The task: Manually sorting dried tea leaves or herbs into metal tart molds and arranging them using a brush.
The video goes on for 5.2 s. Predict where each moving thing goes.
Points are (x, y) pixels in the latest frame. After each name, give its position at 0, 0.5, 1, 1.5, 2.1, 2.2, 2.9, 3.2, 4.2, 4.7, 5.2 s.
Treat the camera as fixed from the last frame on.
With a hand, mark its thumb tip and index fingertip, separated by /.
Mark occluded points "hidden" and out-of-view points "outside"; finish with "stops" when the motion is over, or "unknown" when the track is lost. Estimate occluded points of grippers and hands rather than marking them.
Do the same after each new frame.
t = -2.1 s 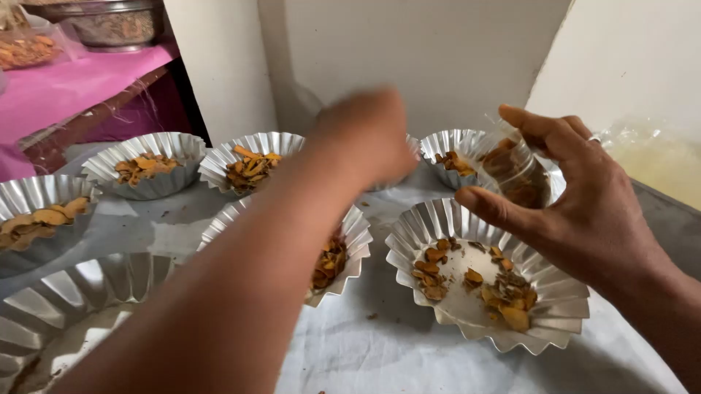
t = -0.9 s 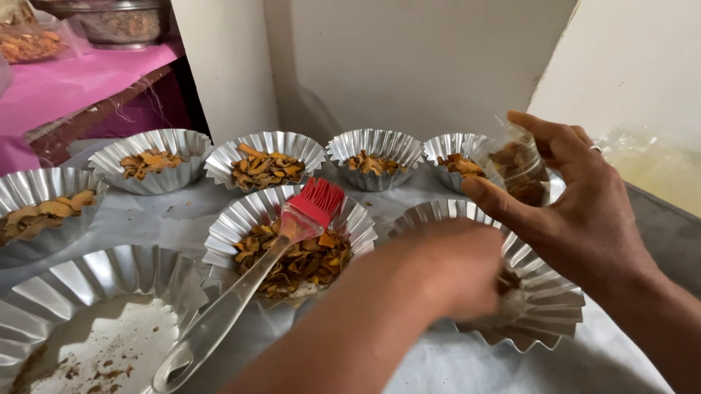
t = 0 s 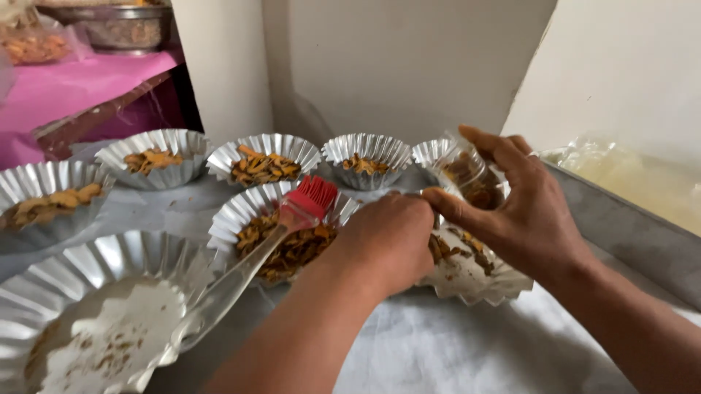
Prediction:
small clear plastic bag of dried slices: (469, 175) (481, 168) (472, 172) (485, 180) (472, 181) (472, 183) (474, 185) (472, 190) (470, 184) (471, 186) (467, 179)
handful of dried orange slices: hidden hidden hidden hidden (434, 148) (437, 158) (440, 163) (442, 153) (444, 173) (445, 177) hidden
left hand: (411, 245)/(412, 243) (463, 277)/(428, 250) (426, 252)/(430, 237) (417, 222)/(414, 223) (436, 154)/(438, 149) (436, 166)/(433, 156) (419, 169)/(433, 178) (430, 155)/(429, 159) (437, 157)/(431, 164) (426, 177)/(438, 173) (425, 150)/(425, 134)
right hand: (429, 206)/(468, 134) (436, 192)/(471, 128) (434, 199)/(464, 131) (446, 207)/(478, 139) (435, 218)/(456, 137) (436, 220)/(462, 140) (430, 228)/(456, 151) (433, 225)/(453, 152) (431, 226)/(460, 146) (436, 224)/(457, 150) (435, 215)/(462, 141)

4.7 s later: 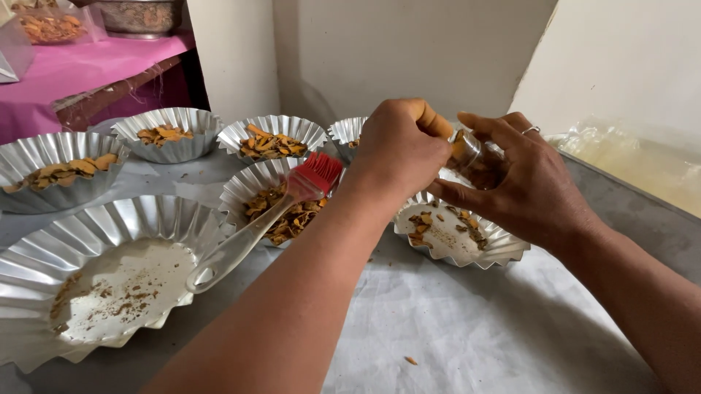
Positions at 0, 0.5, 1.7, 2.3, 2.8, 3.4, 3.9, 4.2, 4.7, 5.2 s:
small clear plastic bag of dried slices: (476, 159) (474, 149) (477, 150) (479, 146) (485, 146) (508, 122) (507, 125) (505, 125) (501, 133) (497, 137)
left hand: (433, 147)/(445, 144) (433, 118)/(433, 103) (451, 60)/(450, 62) (437, 124)/(434, 134) (487, 104)/(425, 159) (419, 127)/(434, 136) (448, 225)/(447, 230) (450, 238)/(450, 244) (441, 256)/(433, 244) (435, 219)/(432, 213)
right hand: (442, 196)/(464, 123) (441, 184)/(470, 113) (438, 178)/(459, 129) (437, 177)/(470, 112) (441, 170)/(473, 145) (471, 147)/(505, 101) (467, 144)/(497, 114) (468, 146)/(494, 107) (461, 154)/(489, 107) (458, 162)/(487, 109)

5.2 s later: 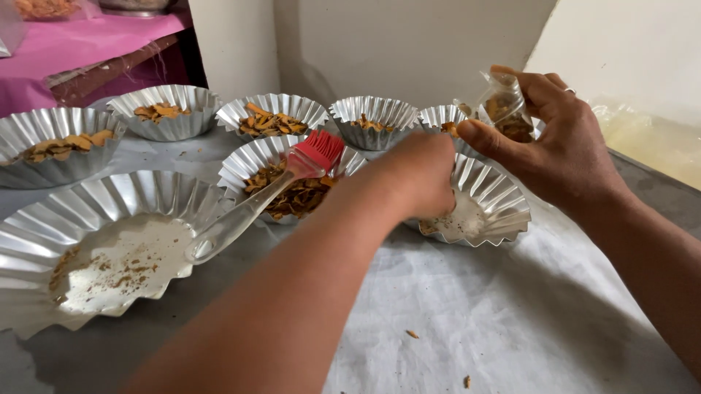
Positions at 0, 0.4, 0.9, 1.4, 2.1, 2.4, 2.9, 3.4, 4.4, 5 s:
small clear plastic bag of dried slices: (505, 109) (492, 116) (496, 122) (493, 117) (496, 117) (496, 117) (487, 129) (490, 115) (489, 127) (482, 128)
left hand: (436, 197)/(434, 191) (448, 71)/(452, 82) (456, 87)/(476, 69) (413, 81)/(421, 94) (414, 213)/(416, 202) (413, 205)/(421, 198) (440, 93)/(445, 103) (386, 161)/(386, 165) (389, 131)/(378, 130) (484, 66)/(443, 136)
right hand: (463, 136)/(495, 80) (453, 150)/(477, 82) (454, 147)/(472, 88) (450, 146)/(485, 79) (453, 143)/(489, 82) (454, 144)/(488, 85) (444, 162)/(473, 89) (446, 146)/(479, 82) (444, 158)/(478, 92) (439, 153)/(473, 116)

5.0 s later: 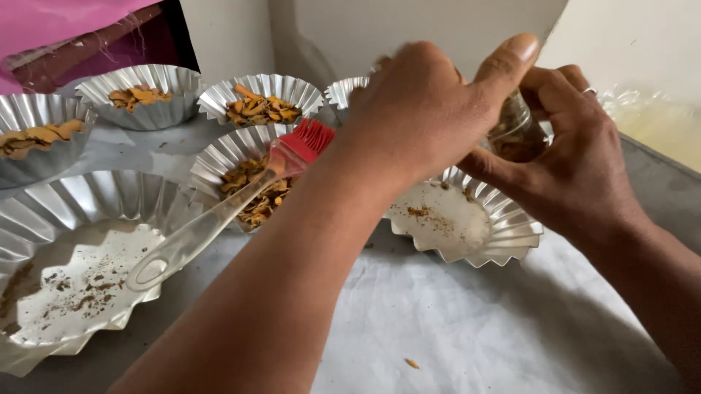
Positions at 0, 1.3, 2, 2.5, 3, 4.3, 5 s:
small clear plastic bag of dried slices: (515, 127) hidden hidden hidden (84, 262) stops
red silicone brush with clear handle: (239, 200) (239, 200) (239, 200) (239, 200) (301, 175) (328, 55) hidden
fluted metal tart mold with a few slices and crumbs: (455, 213) (455, 213) (455, 213) (459, 207) (525, 203) (544, 177) (544, 177)
fluted metal tart mold heaped with dried slices: (261, 181) (261, 181) (261, 181) (261, 181) (306, 191) (375, 204) (365, 198)
right hand: (456, 153)/(497, 109) (502, 87)/(493, 66) (495, 135)/(493, 113) (512, 190)/(493, 168) (577, 194)/(576, 166) (407, 215)/(407, 194) (405, 202)/(389, 192)

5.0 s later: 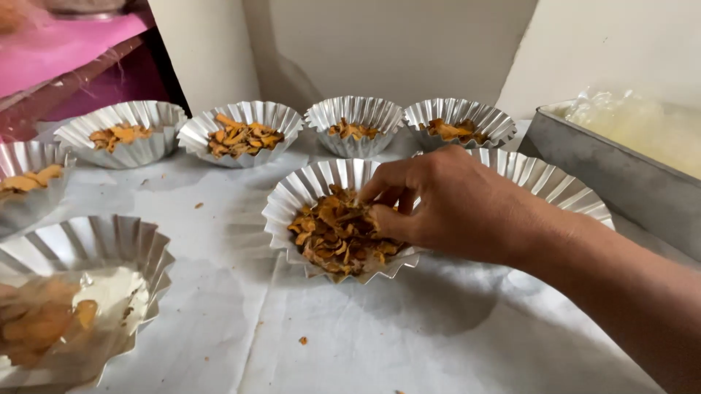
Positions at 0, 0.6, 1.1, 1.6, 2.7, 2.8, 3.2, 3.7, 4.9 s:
red silicone brush with clear handle: hidden hidden hidden (51, 96) hidden hidden hidden (73, 159) (180, 63)
fluted metal tart mold with broad dried slices: hidden hidden hidden (156, 153) (111, 213) stops
right hand: (384, 222)/(368, 211) (381, 238)/(370, 221) (380, 244)/(368, 225) (376, 243)/(367, 233) (375, 246)/(366, 229) (375, 245)/(366, 228) (378, 248)/(368, 225) (363, 255)/(351, 236) (487, 191)/(489, 188)

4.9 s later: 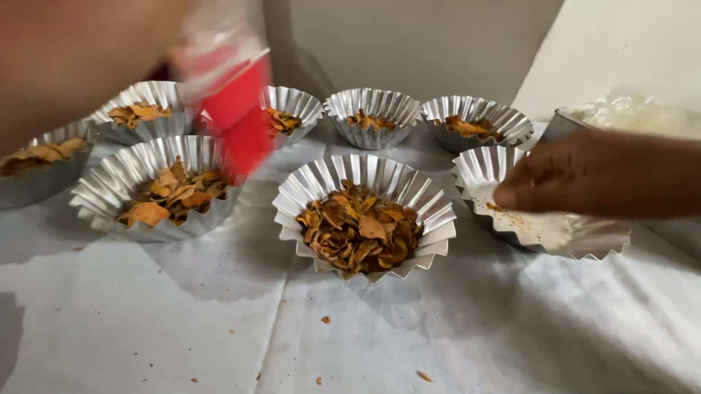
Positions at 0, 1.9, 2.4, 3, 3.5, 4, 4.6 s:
red silicone brush with clear handle: (214, 55) hidden (322, 100) (331, 97) (316, 80) (300, 79) (310, 96)
long dried orange slice: hidden (480, 114) (533, 257) stops
small dried orange slice: hidden hidden hidden (408, 128) (542, 277) stops
dried brownish slice: hidden hidden hidden hidden hidden (352, 205) (402, 150)
right hand: (505, 192)/(505, 190) (522, 95)/(486, 111) (428, 211)/(415, 208) (442, 114)/(420, 128) (523, 201)/(524, 204) (376, 206)/(367, 207) (423, 145)/(403, 155)

